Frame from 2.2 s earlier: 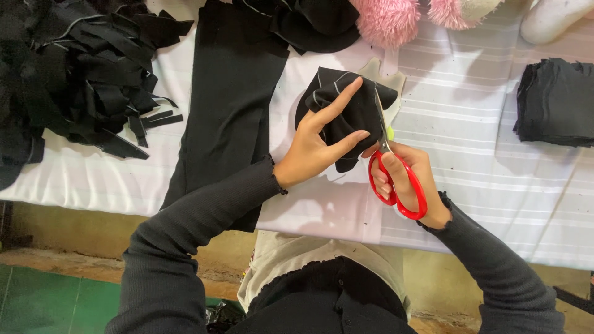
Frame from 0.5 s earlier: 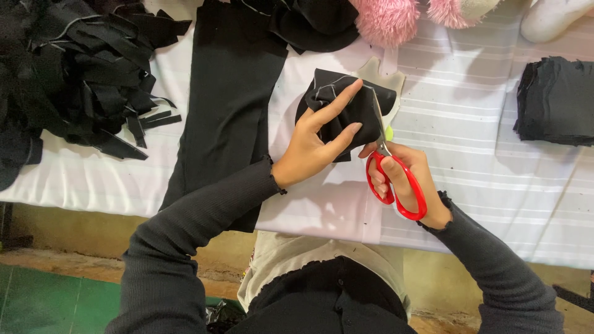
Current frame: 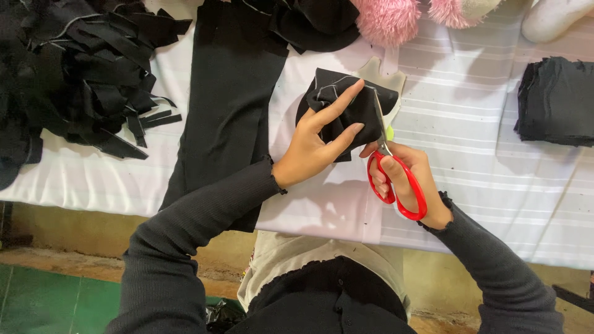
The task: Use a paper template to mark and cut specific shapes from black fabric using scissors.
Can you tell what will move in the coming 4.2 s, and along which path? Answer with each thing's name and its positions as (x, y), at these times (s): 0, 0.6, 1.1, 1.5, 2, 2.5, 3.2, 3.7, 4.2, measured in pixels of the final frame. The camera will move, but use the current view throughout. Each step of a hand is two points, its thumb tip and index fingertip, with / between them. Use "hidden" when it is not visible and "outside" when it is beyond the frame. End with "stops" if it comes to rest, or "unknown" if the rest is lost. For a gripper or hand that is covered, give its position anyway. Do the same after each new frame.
right hand: (382, 155)/(362, 161) (386, 154)/(363, 159) (386, 153)/(365, 160) (388, 152)/(365, 161) (388, 156)/(363, 161) (387, 153)/(364, 161) (393, 169)/(362, 158) (386, 169)/(365, 168) (385, 165)/(368, 171)

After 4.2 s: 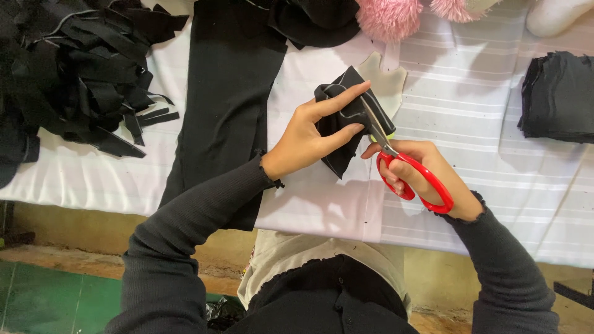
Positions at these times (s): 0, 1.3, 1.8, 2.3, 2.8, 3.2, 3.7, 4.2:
red-handled scissors: (390, 153) (400, 172) (400, 179) (400, 181) (403, 180) (408, 168) stops
chalk-marked black fabric piece: (351, 118) (350, 136) (351, 140) (351, 141) (349, 141) (341, 134) stops
left hand: (362, 128)/(366, 81) (355, 166)/(384, 138) (350, 177)/(383, 144) (349, 178)/(379, 149) (352, 177)/(382, 143) (355, 147)/(375, 123) (350, 144)/(374, 111) (353, 146)/(374, 108)
right hand: (386, 163)/(369, 169) (400, 190)/(370, 180) (394, 200)/(373, 193) (392, 201)/(378, 196) (393, 195)/(381, 194) (399, 175)/(382, 184) stops

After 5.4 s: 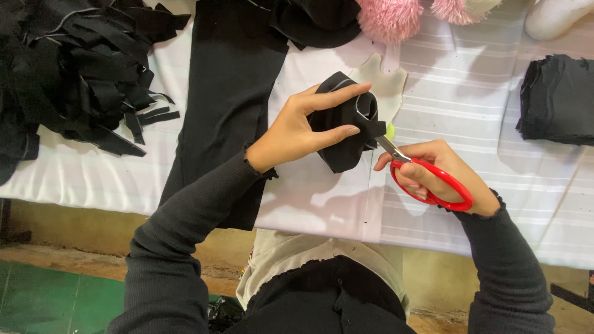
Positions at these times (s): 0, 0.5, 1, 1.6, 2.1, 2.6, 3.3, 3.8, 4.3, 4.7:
chalk-marked black fabric piece: (343, 121) (353, 127) (357, 130) (356, 131) (355, 138) (356, 129) (356, 119) stops
left hand: (357, 128)/(367, 85) (366, 144)/(371, 89) (367, 152)/(375, 91) (363, 137)/(374, 100) (359, 131)/(373, 107) (352, 136)/(364, 93) (356, 130)/(359, 82) stops
right hand: (395, 165)/(378, 174) (399, 185)/(376, 179) (398, 179)/(382, 182) (388, 181)/(371, 171) (394, 180)/(372, 170) (398, 174)/(378, 181) (399, 160)/(375, 170) (397, 160)/(375, 167) (396, 156)/(376, 165) (397, 153)/(375, 163)

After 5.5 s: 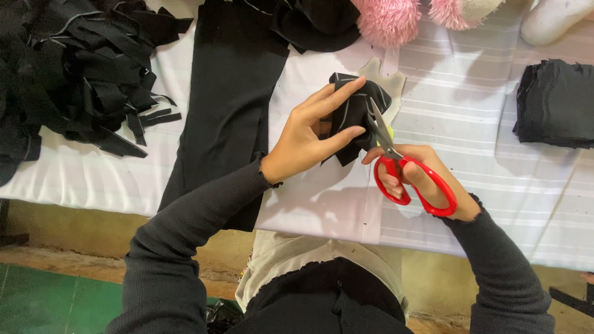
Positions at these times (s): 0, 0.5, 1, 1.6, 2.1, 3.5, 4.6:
red-handled scissors: (394, 156) (395, 167) (402, 166) (398, 166) (399, 166) (405, 153) (393, 152)
chalk-marked black fabric piece: (356, 116) (355, 120) (351, 130) (351, 135) (351, 135) (347, 126) (337, 146)
left hand: (355, 128)/(356, 81) (349, 129)/(361, 88) (358, 152)/(381, 110) (360, 159)/(381, 111) (359, 161)/(382, 110) (340, 98)/(348, 72) (366, 150)/(381, 121)
right hand: (404, 165)/(364, 164) (405, 183)/(367, 182) (410, 176)/(375, 182) (400, 177)/(372, 181) (396, 173)/(377, 182) (403, 162)/(382, 165) (379, 168)/(374, 167)

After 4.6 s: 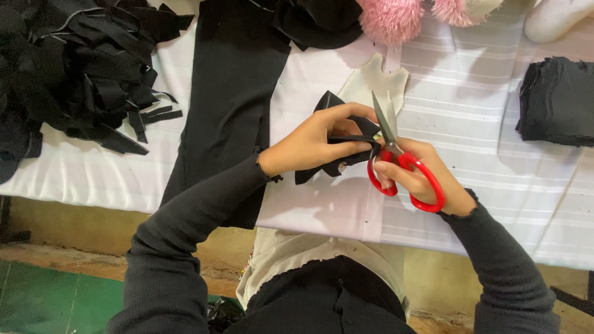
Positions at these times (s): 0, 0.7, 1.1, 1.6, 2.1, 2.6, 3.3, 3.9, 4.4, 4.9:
red-handled scissors: (394, 150) (395, 150) (406, 146) (397, 148) (386, 160) stops
chalk-marked black fabric piece: (339, 144) (339, 151) (347, 141) (338, 124) (331, 102) (332, 103) (336, 111) (339, 114) stops
left hand: (368, 148)/(382, 119) (339, 116)/(351, 134) (355, 141)/(363, 150) (357, 121)/(363, 96) (351, 101)/(349, 69) (352, 104)/(352, 70) (347, 103)/(354, 93) (357, 124)/(365, 79) (356, 127)/(368, 84) (353, 129)/(367, 85)
right hand: (380, 166)/(375, 165) (381, 164)/(380, 170) (387, 153)/(380, 151) (395, 167)/(364, 138) (382, 175)/(350, 156) (381, 176)/(349, 154) (384, 182)/(354, 158) (377, 173)/(357, 160) (374, 187)/(351, 165) (375, 176)/(355, 164)

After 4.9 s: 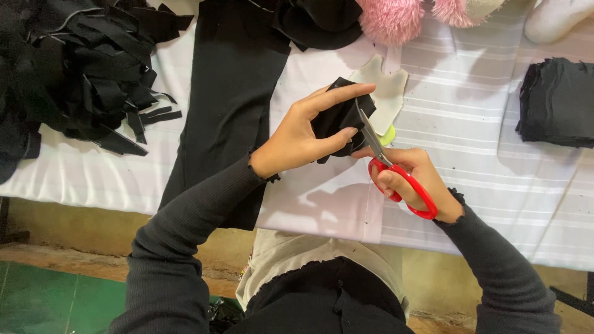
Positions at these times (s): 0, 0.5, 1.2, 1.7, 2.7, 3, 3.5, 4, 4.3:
left hand: (353, 130)/(367, 85) (357, 126)/(366, 84) (354, 120)/(365, 80) (354, 121)/(366, 80) (364, 142)/(376, 86) (369, 145)/(374, 81) (366, 130)/(367, 71) (358, 118)/(363, 94) (361, 130)/(369, 86)
right hand: (375, 176)/(355, 164) (378, 169)/(360, 168) (379, 166)/(363, 165) (379, 167)/(363, 167) (392, 179)/(357, 171) (387, 177)/(359, 171) stops

